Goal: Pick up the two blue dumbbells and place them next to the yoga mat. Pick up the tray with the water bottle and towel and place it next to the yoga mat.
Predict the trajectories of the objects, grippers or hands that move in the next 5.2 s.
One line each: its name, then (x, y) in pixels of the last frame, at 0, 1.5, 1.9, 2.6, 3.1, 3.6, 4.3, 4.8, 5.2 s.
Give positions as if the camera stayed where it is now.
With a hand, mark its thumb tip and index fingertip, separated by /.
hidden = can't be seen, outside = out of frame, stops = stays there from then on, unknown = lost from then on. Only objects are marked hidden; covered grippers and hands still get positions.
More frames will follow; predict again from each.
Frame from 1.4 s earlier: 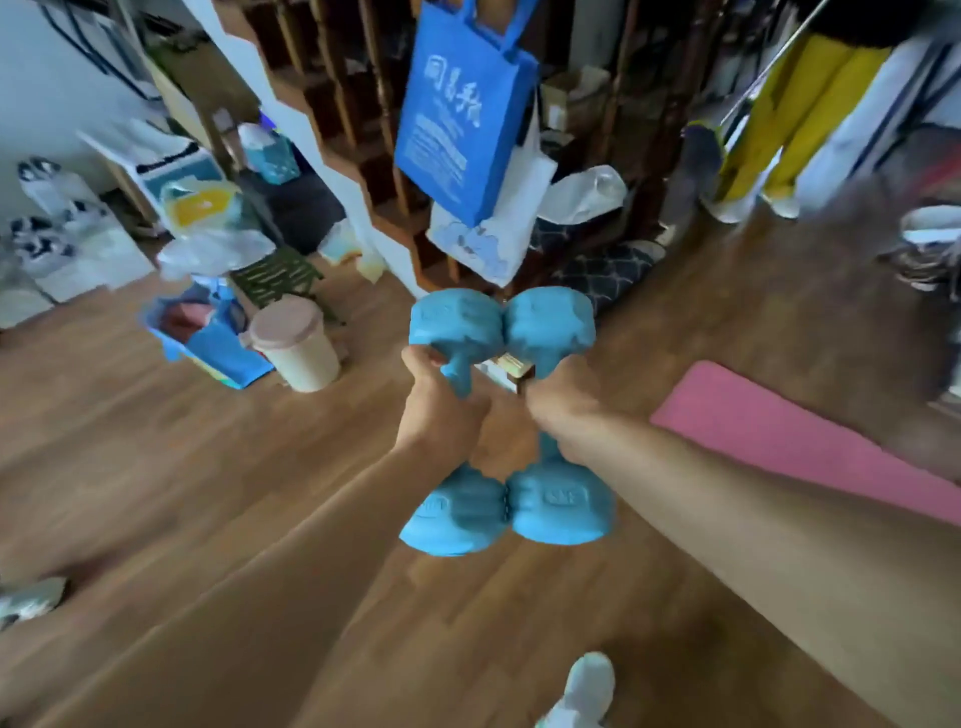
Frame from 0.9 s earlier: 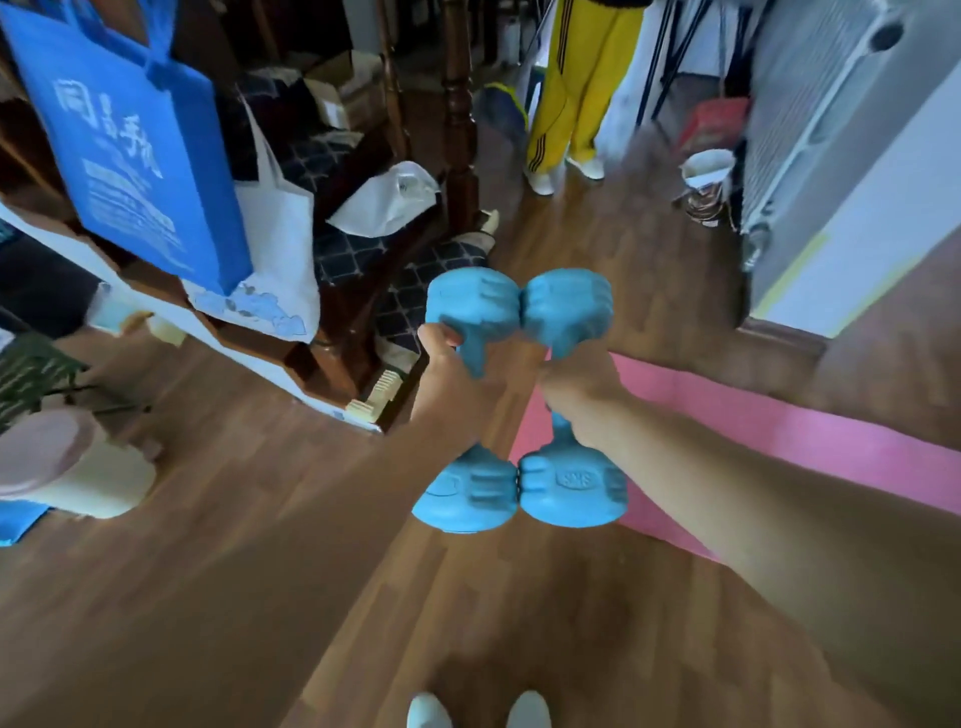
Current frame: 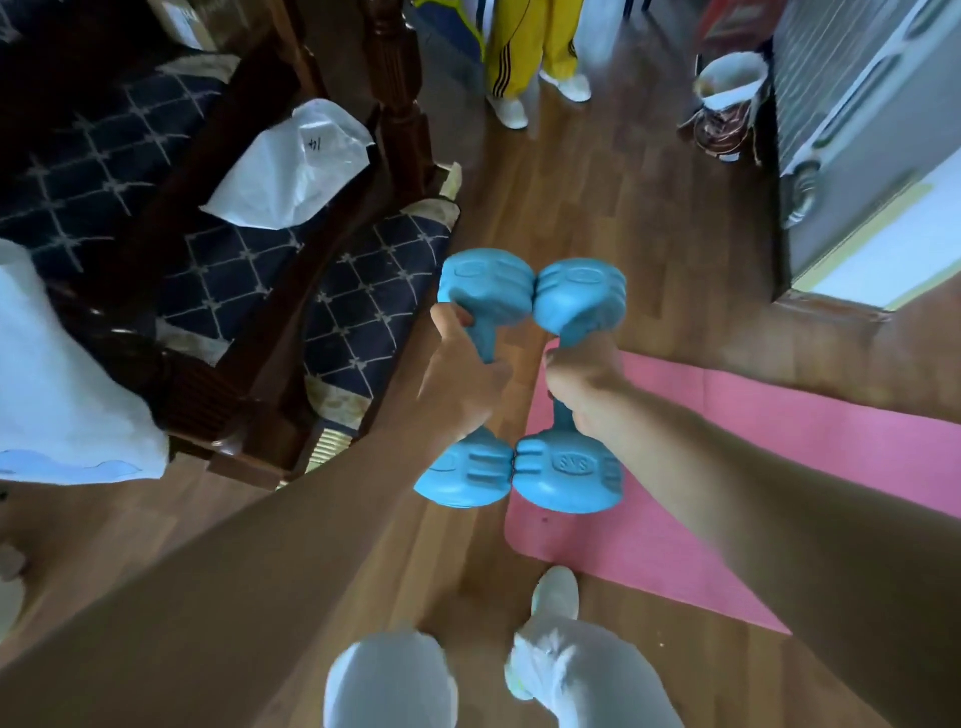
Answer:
blue dumbbell: (476, 378) (458, 417) stops
blue dumbbell: (572, 386) (492, 428) stops
left hand: (511, 355)/(472, 325) (466, 411)/(460, 395) (470, 406)/(463, 393) (463, 416)/(454, 394) (469, 399)/(464, 382) (477, 372)/(475, 367) (517, 231)/(527, 230) outside unknown
right hand: (555, 358)/(564, 343) (488, 417)/(502, 413) (492, 417)/(504, 414) (491, 418)/(498, 413) (474, 405)/(480, 404) (487, 381)/(483, 386) (554, 241)/(536, 251) outside unknown

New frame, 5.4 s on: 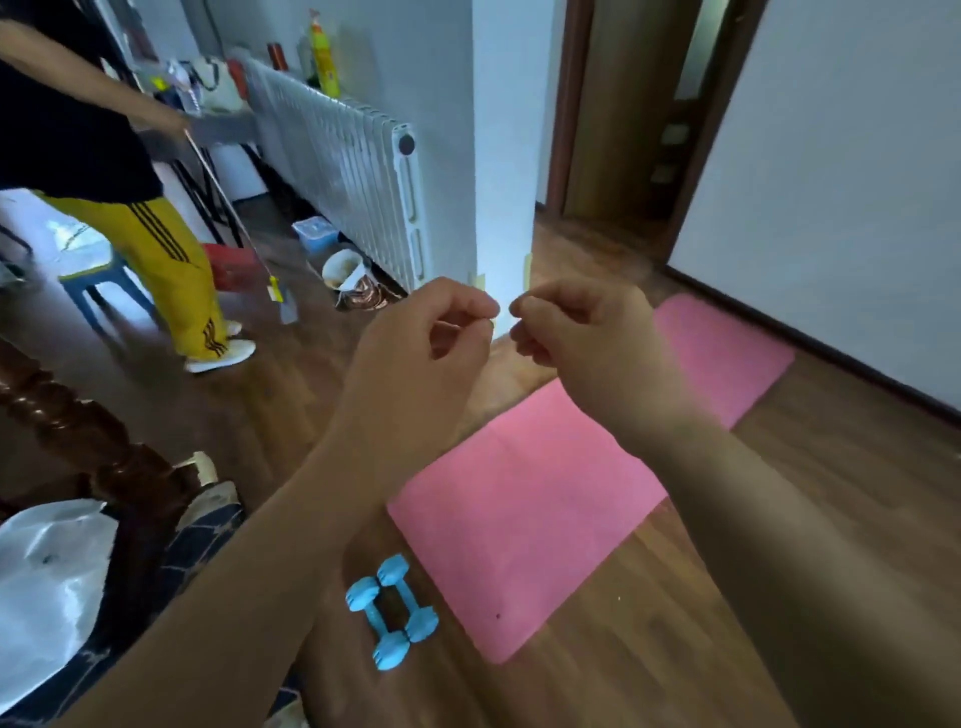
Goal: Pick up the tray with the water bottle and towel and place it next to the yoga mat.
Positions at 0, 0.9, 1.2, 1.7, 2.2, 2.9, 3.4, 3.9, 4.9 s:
left hand: (485, 315)/(505, 307) outside outside unknown
right hand: (526, 298)/(504, 311) outside outside unknown

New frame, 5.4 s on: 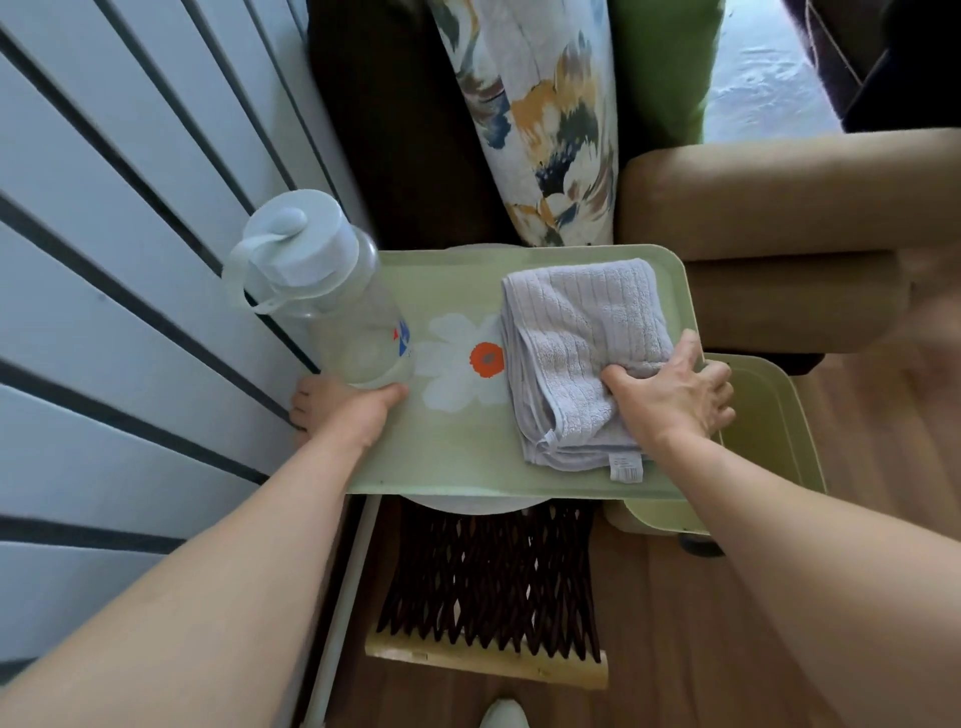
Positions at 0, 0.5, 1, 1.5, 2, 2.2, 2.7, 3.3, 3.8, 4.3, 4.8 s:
green tray with flower print: (508, 371) (581, 405) outside hidden hidden hidden hidden hidden hidden outside outside
clear water bottle with white lid: (330, 294) (240, 242) hidden hidden hidden hidden hidden hidden hidden hidden outside
folded gray towel: (587, 363) (734, 394) hidden hidden hidden hidden hidden hidden hidden outside outside
left hand: (410, 381)/(314, 382) (408, 423)/(229, 430) unknown
right hand: (610, 363)/(689, 332) (789, 393)/(916, 341) unknown

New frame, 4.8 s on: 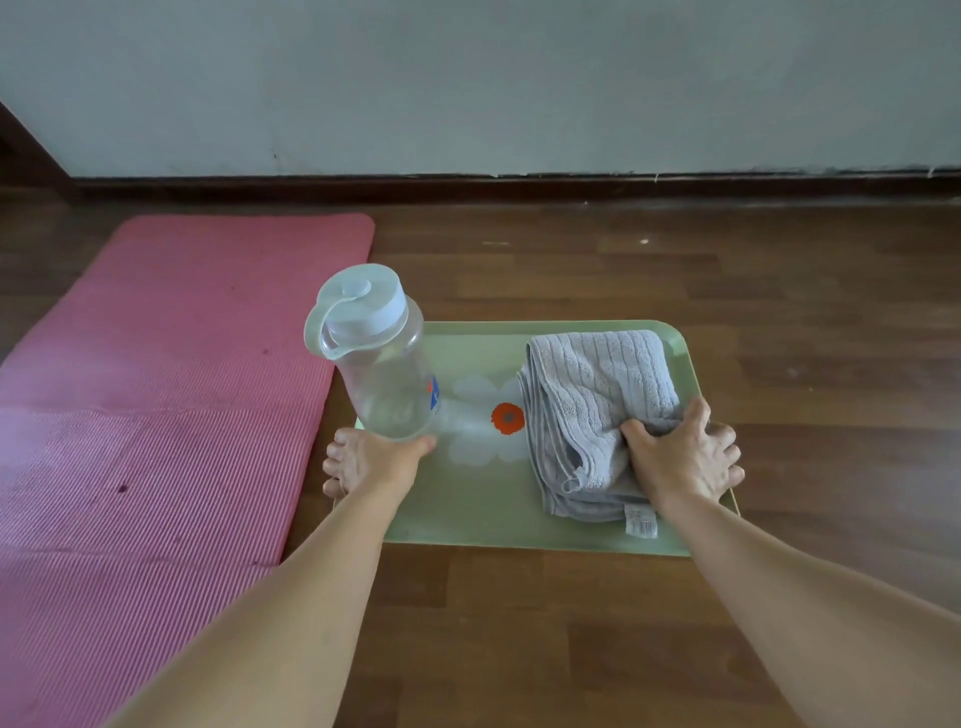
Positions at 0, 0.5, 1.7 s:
green tray with flower print: (526, 432) (498, 447) (489, 420)
clear water bottle with white lid: (378, 354) (374, 379) (377, 368)
folded gray towel: (599, 423) (563, 440) (548, 414)
left hand: (434, 439)/(346, 443) (420, 447)/(347, 452) (456, 495)/(439, 468)
right hand: (633, 426)/(689, 411) (588, 439)/(631, 431) (520, 505)/(519, 444)

